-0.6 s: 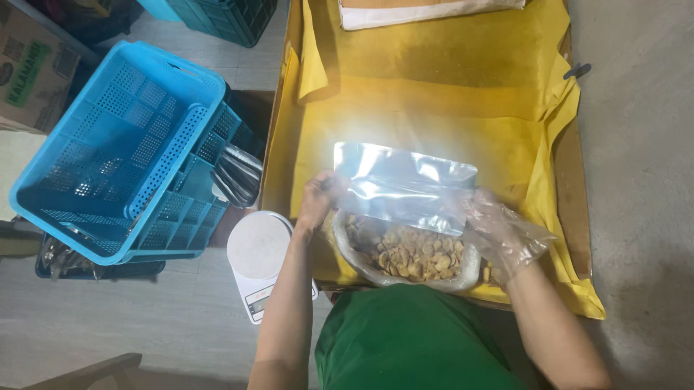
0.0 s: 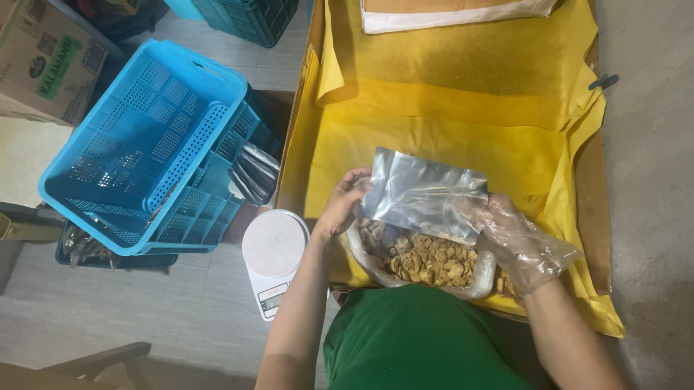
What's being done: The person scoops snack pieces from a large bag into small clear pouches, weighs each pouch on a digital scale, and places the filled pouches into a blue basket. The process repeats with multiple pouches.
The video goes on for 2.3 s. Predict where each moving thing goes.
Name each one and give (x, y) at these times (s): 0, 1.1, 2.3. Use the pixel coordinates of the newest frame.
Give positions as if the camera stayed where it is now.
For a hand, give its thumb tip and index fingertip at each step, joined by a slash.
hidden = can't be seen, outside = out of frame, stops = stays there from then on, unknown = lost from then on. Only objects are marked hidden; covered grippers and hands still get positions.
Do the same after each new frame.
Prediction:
silver and clear pouch: (423, 196) (438, 193) (309, 189)
left hand: (369, 187)/(368, 173) (362, 177)/(366, 180) (286, 203)/(299, 169)
right hand: (475, 208)/(471, 204) (499, 198)/(499, 197) (350, 246)/(348, 221)

